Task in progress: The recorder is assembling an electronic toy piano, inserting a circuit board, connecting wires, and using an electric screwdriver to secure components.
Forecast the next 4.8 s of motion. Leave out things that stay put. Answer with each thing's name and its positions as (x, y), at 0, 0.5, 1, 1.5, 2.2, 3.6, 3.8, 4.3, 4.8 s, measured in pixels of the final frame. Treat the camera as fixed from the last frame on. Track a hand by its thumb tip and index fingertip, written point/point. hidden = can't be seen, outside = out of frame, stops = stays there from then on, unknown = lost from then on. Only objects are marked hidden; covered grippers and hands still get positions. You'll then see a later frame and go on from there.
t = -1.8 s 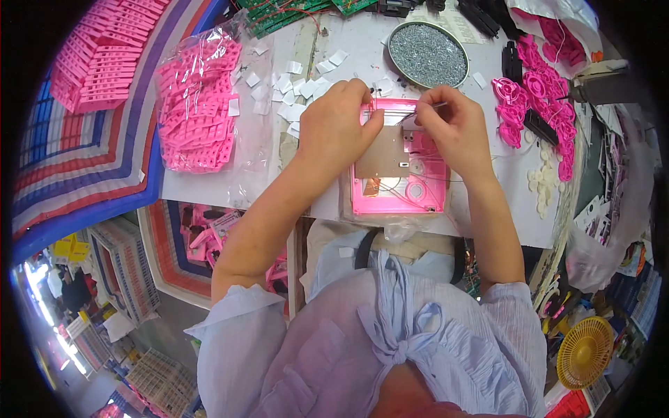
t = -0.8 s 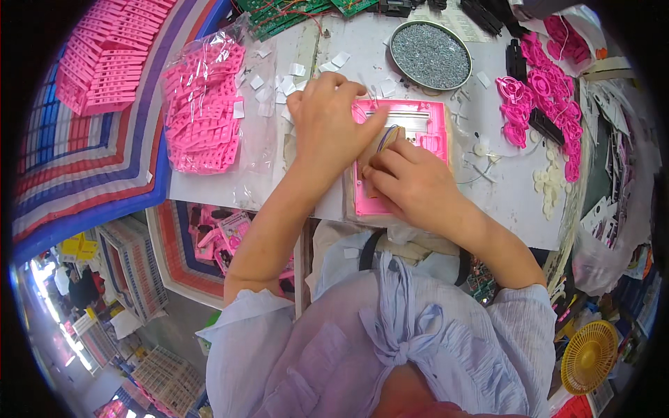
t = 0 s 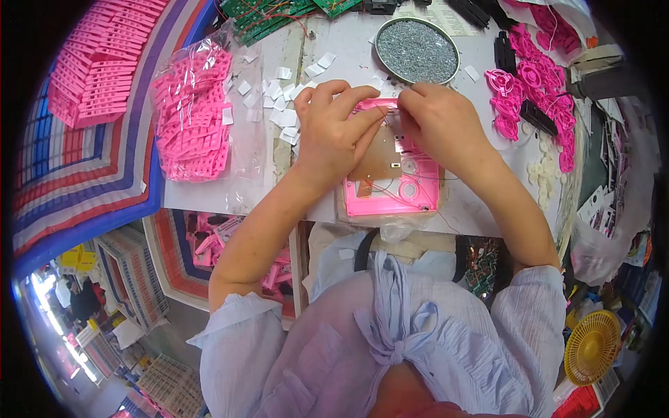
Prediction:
left hand: (374, 123)/(382, 115) (381, 129)/(381, 110) (381, 118)/(382, 106) (388, 120)/(387, 117) (397, 130)/(395, 125) (391, 118)/(383, 114) (391, 116)/(383, 112) (394, 118)/(388, 114) (395, 117)/(388, 115)
right hand: (410, 115)/(412, 107) (414, 115)/(416, 110) (413, 103)/(417, 97) (408, 165)/(418, 164) (408, 165)/(415, 161) (409, 134)/(413, 126) (412, 134)/(413, 127) (423, 162)/(407, 147) (413, 160)/(405, 148)

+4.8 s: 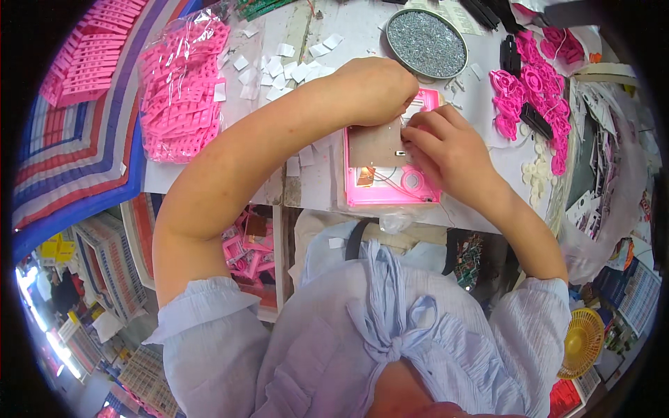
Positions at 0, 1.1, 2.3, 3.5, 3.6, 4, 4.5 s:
brown circuit board with wires: (376, 143) (377, 141) (380, 143) (373, 141) (376, 141) (374, 158) (374, 158)
black plastic motor module: hidden hidden hidden (460, 104) (446, 121) (394, 136) (392, 142)
left hand: (399, 105)/(391, 102) (371, 104)/(364, 99) (385, 111)/(381, 104) (366, 120)/(367, 114) (365, 118)/(366, 112) (374, 126)/(373, 118) (377, 130)/(378, 121)
right hand: (416, 150)/(409, 137) (412, 148)/(408, 123) (401, 107)/(407, 100) (481, 102)/(479, 72) (465, 127)/(460, 93) (413, 157)/(403, 110) (414, 159)/(400, 133)

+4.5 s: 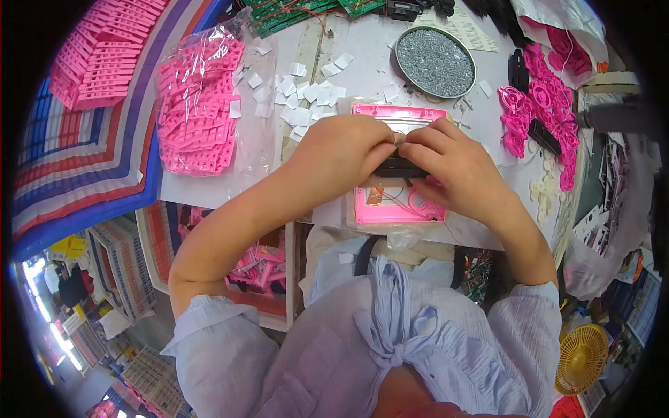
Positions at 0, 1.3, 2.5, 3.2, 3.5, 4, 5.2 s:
black plastic motor module: (399, 164) (387, 171) (403, 160) (403, 160) (403, 160) (395, 163) (410, 121)
dark gray electric screwdriver: (619, 118) (619, 118) (577, 95) (579, 199) (579, 198) (549, 157) (568, 41)
left hand: (385, 151)/(386, 142) (384, 148)/(376, 145) (427, 90)/(417, 85) (412, 200)/(421, 172) (405, 197)/(403, 149) (385, 185)/(385, 152) (383, 172)/(367, 122)
right hand: (421, 179)/(407, 155) (414, 180)/(408, 155) (531, 88)/(521, 36) (514, 218)/(535, 151) (486, 200)/(509, 137) (426, 139)/(440, 103) (424, 141)/(420, 115)

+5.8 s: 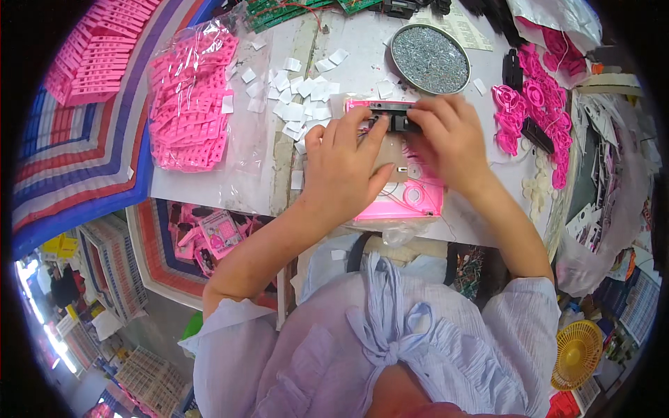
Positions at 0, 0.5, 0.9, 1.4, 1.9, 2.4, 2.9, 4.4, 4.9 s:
pink plastic toy panel: (394, 161) (394, 161) (394, 161) (394, 161) (394, 161) (394, 161) (394, 161) (393, 167) (233, 271)
black plastic motor module: (393, 116) (399, 117) (399, 117) (399, 117) (399, 117) (399, 117) (399, 117) (404, 119) (237, 243)
dark gray electric screwdriver: (574, 71) (581, 97) (553, 45) (570, 87) (599, 172) (603, 152) (596, 142) (502, 55) (584, 67)
left hand: (384, 170)/(382, 120) (417, 67)/(411, 59) (422, 56)/(408, 52) (430, 89)/(416, 80) (421, 166)/(418, 158) (437, 80)/(418, 71) (435, 83)/(425, 76) (403, 128)/(408, 104) (240, 255)/(241, 219)
right hand: (414, 135)/(412, 113) (580, 89)/(592, 81) (501, 38)/(493, 8) (518, 70)/(519, 35) (548, 162)/(569, 100) (572, 143)/(589, 95) (551, 122)/(564, 82) (416, 75)/(424, 55) (508, 91)/(514, 94)

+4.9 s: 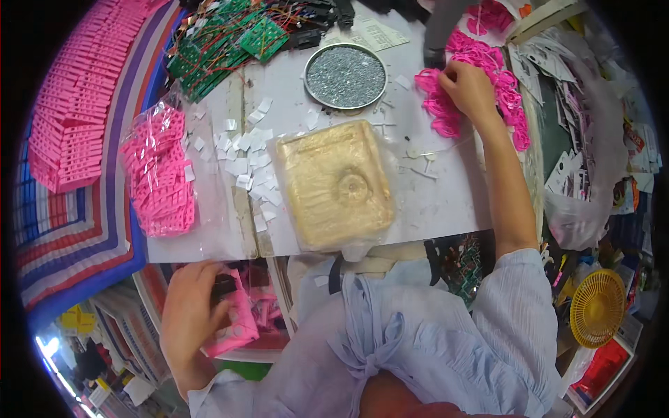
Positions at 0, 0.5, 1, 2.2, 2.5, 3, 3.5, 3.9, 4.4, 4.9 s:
pink plastic toy panel: hidden hidden hidden (195, 160) (320, 139) (305, 173) (322, 171) (322, 174) (321, 186) (323, 188)
Hello Kitty printed faceplate card: hidden hidden hidden hidden hidden hidden (317, 184) (323, 204) (306, 202) (307, 206)
left hand: (226, 296)/(218, 266) (357, 241)/(354, 199) (125, 117)/(107, 119) (150, 190)/(146, 170) (269, 151)/(270, 130) (282, 198)/(278, 179) (290, 201)/(286, 182) (299, 200)/(253, 162) (305, 206)/(248, 161) (310, 207)/(252, 164)
right hand: (435, 75)/(444, 75) (360, 179)/(363, 170) (398, 165)/(393, 147) (531, 123)/(532, 118) (514, 82)/(517, 75) (569, 134)/(563, 122) (372, 175)/(360, 141) (364, 177)/(338, 161) (356, 196)/(333, 171) (354, 205)/(337, 176)

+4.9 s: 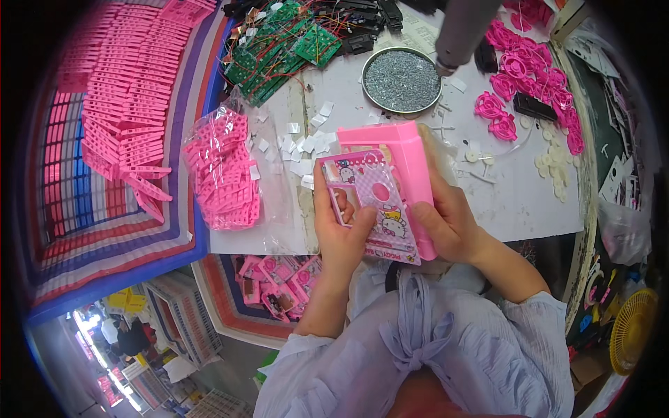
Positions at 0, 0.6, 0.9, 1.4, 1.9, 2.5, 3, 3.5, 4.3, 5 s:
pink plastic toy panel: (385, 190) (388, 188) (374, 188) (385, 173) (368, 162) (360, 165) (356, 178) (359, 143) (394, 183) (394, 183)
Hello Kitty printed faceplate card: (370, 207) (384, 203) (378, 202) (380, 186) (362, 177) (351, 181) (353, 192) (356, 158) hidden hidden
left hand: (372, 208)/(317, 164) (340, 186)/(330, 163) (309, 162)/(330, 163) (331, 193)/(353, 201) (313, 188)/(337, 180) (368, 208)/(330, 171) (271, 162)/(303, 156) (323, 192)/(335, 171) (382, 213)/(396, 193) (391, 217)/(399, 197)
right hand: (413, 208)/(398, 180) (419, 235)/(397, 169) (421, 240)/(400, 176) (424, 240)/(416, 163) (424, 247)/(408, 181) (407, 240)/(396, 194) (417, 236)/(410, 202) (426, 193)/(415, 160) (431, 182)/(419, 153) (546, 137)/(546, 127)

